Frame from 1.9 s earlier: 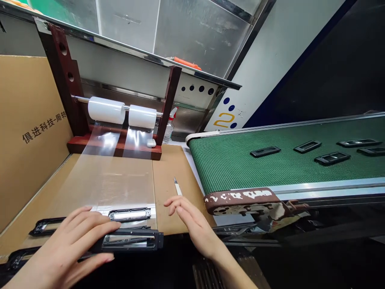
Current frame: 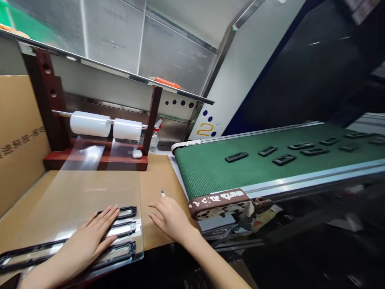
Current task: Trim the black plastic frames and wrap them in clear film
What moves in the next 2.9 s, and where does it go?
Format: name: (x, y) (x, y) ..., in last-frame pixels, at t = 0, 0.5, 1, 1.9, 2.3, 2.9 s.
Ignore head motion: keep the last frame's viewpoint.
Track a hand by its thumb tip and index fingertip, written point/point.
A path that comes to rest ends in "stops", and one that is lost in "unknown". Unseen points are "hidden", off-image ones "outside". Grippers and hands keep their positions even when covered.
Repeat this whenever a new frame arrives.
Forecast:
black plastic frame: (236, 157) (231, 157) (159, 187) (109, 252) (108, 263) (114, 221)
right hand: (150, 213)/(148, 205) (222, 155)/(223, 150) (162, 189)/(159, 179) (133, 265)/(133, 237) (129, 284)/(133, 245) (136, 231)/(134, 211)

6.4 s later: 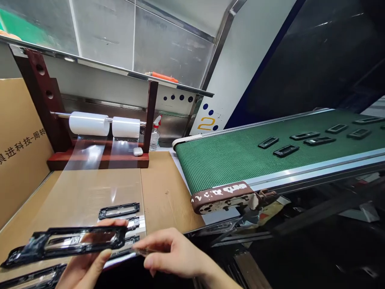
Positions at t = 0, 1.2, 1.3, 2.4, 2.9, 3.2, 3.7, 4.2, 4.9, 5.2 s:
black plastic frame: (69, 242) hidden hidden (112, 226) (112, 232) (107, 230) (103, 227) (104, 228) (101, 228) (105, 228)
slim utility knife: (141, 251) (178, 230) (176, 231) (176, 223) (172, 217) (166, 227) (154, 210) stops
right hand: (142, 274)/(126, 254) (167, 207)/(163, 200) (166, 208)/(162, 201) (151, 245)/(140, 235) (140, 253)/(129, 245) (144, 244)/(132, 238) (157, 195)/(155, 186) (113, 258)/(125, 236) (117, 245)/(119, 234) (156, 200)/(150, 196)

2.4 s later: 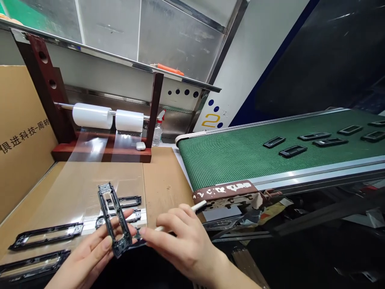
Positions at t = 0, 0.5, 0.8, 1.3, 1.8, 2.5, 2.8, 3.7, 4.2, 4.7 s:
black plastic frame: (114, 218) (114, 224) (110, 222) (105, 219) (106, 219) (103, 220) (107, 219) (76, 207) (67, 211) (67, 213)
slim utility knife: (177, 218) (174, 212) (168, 221) (155, 204) stops
left hand: (113, 228)/(124, 212) (113, 234)/(124, 219) (112, 235)/(122, 218) (111, 233)/(120, 213) (106, 236)/(116, 215) (103, 237)/(116, 216) (105, 235)/(119, 214) (49, 185)/(58, 186) (59, 194)/(64, 192) (58, 194)/(64, 190)
right hand: (153, 238)/(141, 228) (142, 246)/(131, 238) (146, 237)/(134, 231) (159, 190)/(157, 181) (114, 249)/(127, 229) (118, 236)/(121, 226) (159, 195)/(153, 190) (86, 212)/(84, 201) (79, 216)/(78, 205) (78, 216)/(77, 206)

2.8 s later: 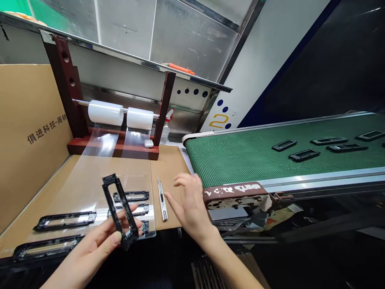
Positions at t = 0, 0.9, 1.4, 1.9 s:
black plastic frame: (120, 210) (89, 198) (80, 201) (80, 203)
left hand: (119, 223)/(131, 206) (66, 175)/(72, 177) (73, 185)/(77, 183) (73, 184)/(78, 182)
right hand: (170, 189)/(164, 185) (98, 203)/(97, 192) (92, 206)/(90, 196) (90, 206)/(90, 197)

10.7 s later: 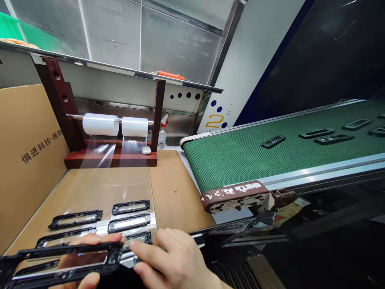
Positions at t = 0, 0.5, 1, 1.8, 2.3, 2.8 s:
black plastic frame: hidden hidden (101, 239) (123, 222) (134, 207) (130, 221)
slim utility knife: (162, 250) (166, 246) (143, 268) (191, 206) stops
right hand: (138, 270)/(131, 244) (140, 279)/(130, 244) (127, 274)/(122, 239) (158, 219)/(161, 191) (159, 210)/(159, 195) (154, 229)/(155, 208)

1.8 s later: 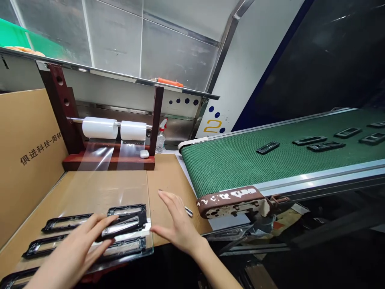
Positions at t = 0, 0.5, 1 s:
black plastic frame: (117, 226) (128, 210) (123, 224)
left hand: (115, 240)/(118, 220) (97, 225)/(106, 195) (89, 236)/(101, 208)
right hand: (153, 223)/(157, 194) (153, 213)/(153, 198) (147, 233)/(148, 211)

